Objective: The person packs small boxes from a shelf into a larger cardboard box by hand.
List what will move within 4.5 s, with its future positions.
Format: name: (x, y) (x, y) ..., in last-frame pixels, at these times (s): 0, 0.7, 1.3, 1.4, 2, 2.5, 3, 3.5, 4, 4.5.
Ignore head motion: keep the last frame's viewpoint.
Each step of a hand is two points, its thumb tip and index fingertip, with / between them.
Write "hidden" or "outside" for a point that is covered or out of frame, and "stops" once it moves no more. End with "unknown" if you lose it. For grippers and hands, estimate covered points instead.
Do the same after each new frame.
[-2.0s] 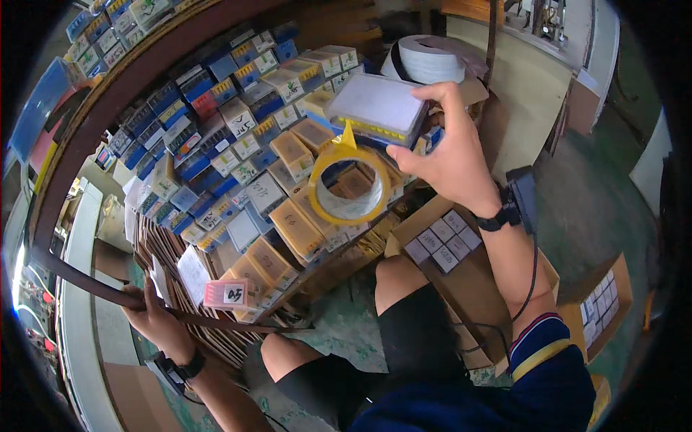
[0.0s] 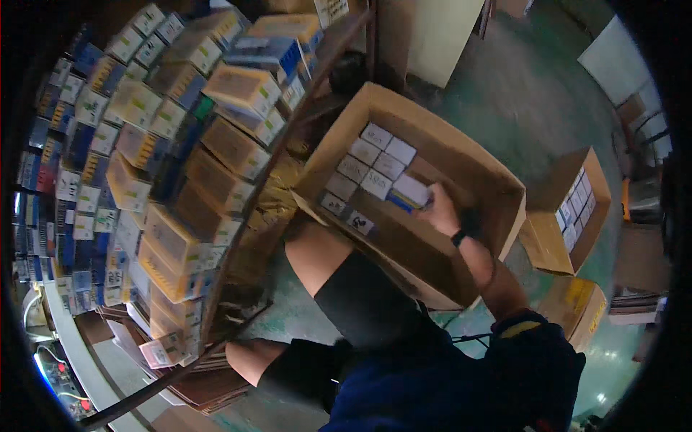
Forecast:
white-topped yellow and blue case: (409, 194) (369, 201) (362, 207) stops
white-topped case marked 30 175: (128, 232) (128, 232) (128, 232) (128, 232) (128, 232) (128, 232) (128, 232) (128, 232) (135, 212) (141, 215)
right hand: (415, 210)/(427, 193) (373, 217)/(382, 205) (392, 227)/(396, 228) (401, 230)/(404, 229) (370, 120)/(368, 114) (288, 175)/(291, 161) (293, 184)/(298, 172) (139, 269)/(132, 247) (144, 238)/(137, 216) (143, 246)/(135, 221)

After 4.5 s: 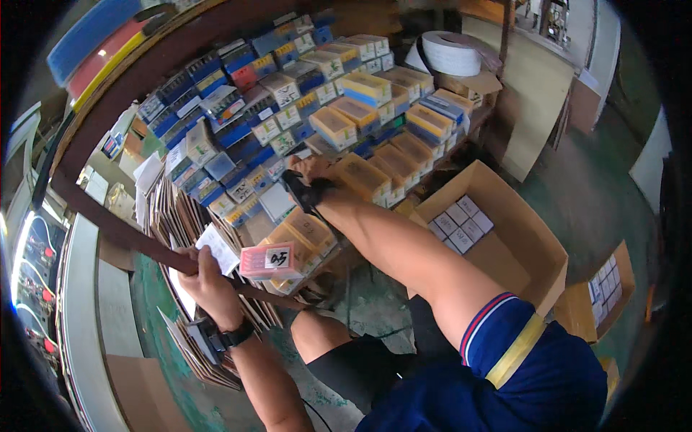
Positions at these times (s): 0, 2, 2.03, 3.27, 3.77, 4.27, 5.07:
white-topped case marked 30 175: (299, 161) hidden hidden (499, 236) stops
blue case marked SP 135: (223, 105) (223, 105) (223, 105) (512, 183) (470, 261) (491, 254) (491, 254)
left hand: (204, 248)/(198, 254) (216, 248)/(205, 258) (217, 247)/(204, 257) (180, 253)/(190, 252) (167, 268)/(164, 267) (208, 258)/(194, 266) (215, 264)/(195, 263)
right hand: (288, 183)/(293, 161) (373, 169)/(369, 157) (358, 169)/(354, 156) (514, 206)/(522, 184) (474, 256)/(476, 249) (496, 197)/(498, 197) (291, 17)/(298, 6)

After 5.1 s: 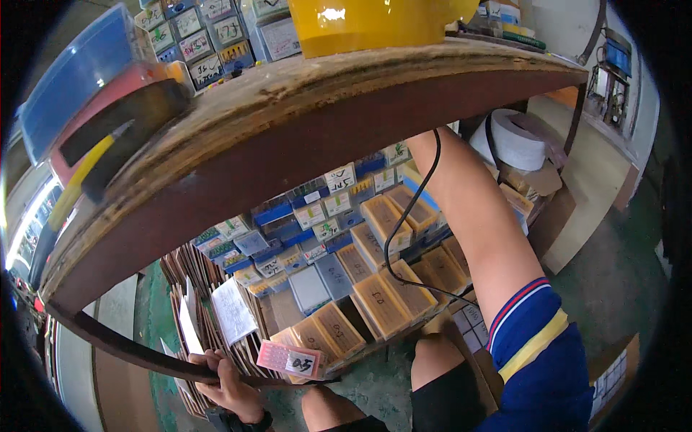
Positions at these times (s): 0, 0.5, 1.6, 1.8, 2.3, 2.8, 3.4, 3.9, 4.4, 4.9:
white-topped case with faint writing: hidden (431, 108) (488, 355) (501, 352) stops
blue case with yellow-stained label: hidden hidden hidden hidden hidden hidden (519, 341) (487, 368) hidden hidden
left hand: (222, 361)/(200, 353) (208, 359)/(200, 355) (164, 365)/(165, 366) (205, 358)/(193, 362) (224, 360)/(206, 355) (231, 359)/(212, 351) (183, 343)/(197, 349) (181, 328)/(190, 340) (186, 343)/(184, 342) (210, 350)/(202, 353)
right hand: (341, 79)/(350, 65) (408, 109)/(423, 89) (475, 351)/(482, 345) (515, 334)/(516, 335) (326, 98)/(322, 89) (346, 102)/(349, 85) (514, 360)/(525, 347) (494, 372)/(497, 371) (498, 375)/(495, 376) (391, 386)/(387, 370)

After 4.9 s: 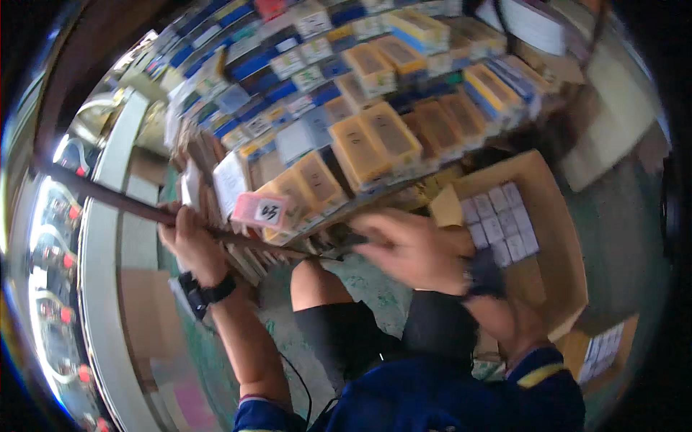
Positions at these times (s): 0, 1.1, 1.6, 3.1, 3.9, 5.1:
pink case marked 0.5: (261, 211) (472, 287) hidden hidden hidden (473, 280)
case with green and white label: hidden hidden hidden (247, 47) (246, 51) (526, 272)
left hand: (186, 207)/(177, 210) (139, 209)/(148, 215) (190, 207)/(184, 205) (208, 204)/(198, 206) (207, 201)/(198, 200) (161, 208)/(166, 213)
right hand: (366, 249)/(361, 227) (476, 293)/(480, 290) (486, 293)/(490, 294) (264, 61)/(247, 33) (244, 79)/(238, 53) (536, 279)/(542, 278)

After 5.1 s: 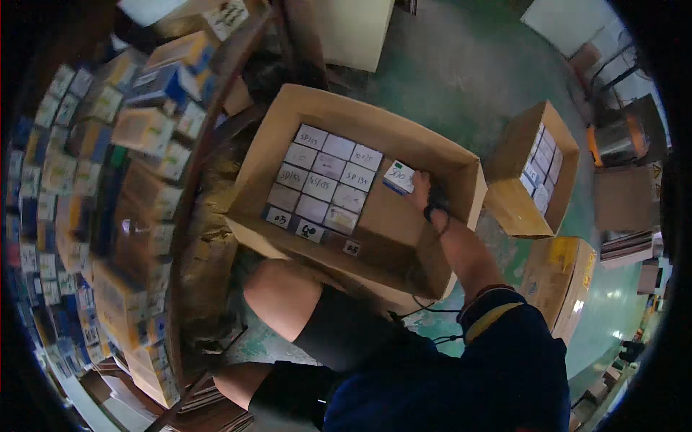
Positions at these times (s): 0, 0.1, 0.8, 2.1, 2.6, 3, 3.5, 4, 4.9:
case with handwritten white label: hidden hidden hidden (388, 138) (409, 182) (387, 194) hidden hidden hidden
left hand: outside/(129, 431) (124, 427)/(132, 429) (132, 431)/outside (130, 421)/(133, 424) (123, 427)/(129, 429) (132, 427)/(131, 431) (132, 423)/(128, 427) (130, 416)/(128, 418) (134, 422)/(130, 425)
right hand: (414, 177)/(421, 169) (415, 175)/(423, 167) (311, 204)/(316, 202) (408, 146)/(400, 148) (417, 186)/(415, 192) (409, 172)/(414, 171) (86, 357)/(83, 346) unknown

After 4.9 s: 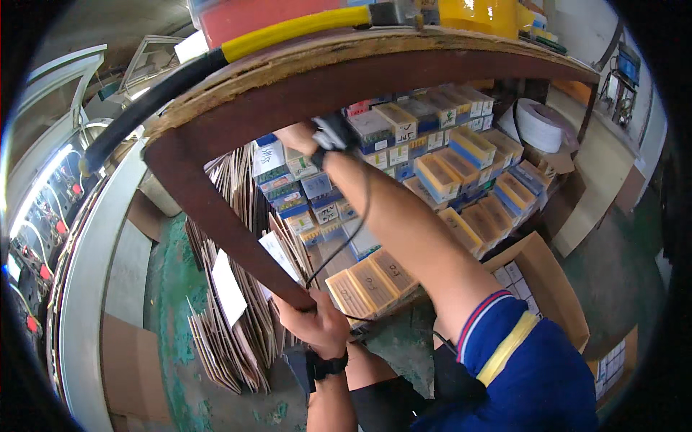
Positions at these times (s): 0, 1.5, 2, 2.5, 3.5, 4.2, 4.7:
small white-topped case: (283, 132) (480, 341) (549, 324) hidden hidden hidden hidden
blue drill bit case with clear lid marked 0.6: hidden hidden hidden hidden (446, 190) (456, 302) (471, 306)
left hand: (309, 290)/(300, 286) (149, 300)/(150, 304) (303, 294)/(284, 280) (314, 291)/(301, 289) (413, 320)/(361, 299) (462, 322)/(422, 275) (466, 331)/(447, 283)
right hand: (257, 119)/(267, 98) (470, 345)/(479, 341) (552, 242)/(554, 246) (370, 56)/(377, 48) (481, 206)/(468, 155) (475, 328)/(474, 287) (504, 297)/(494, 287)

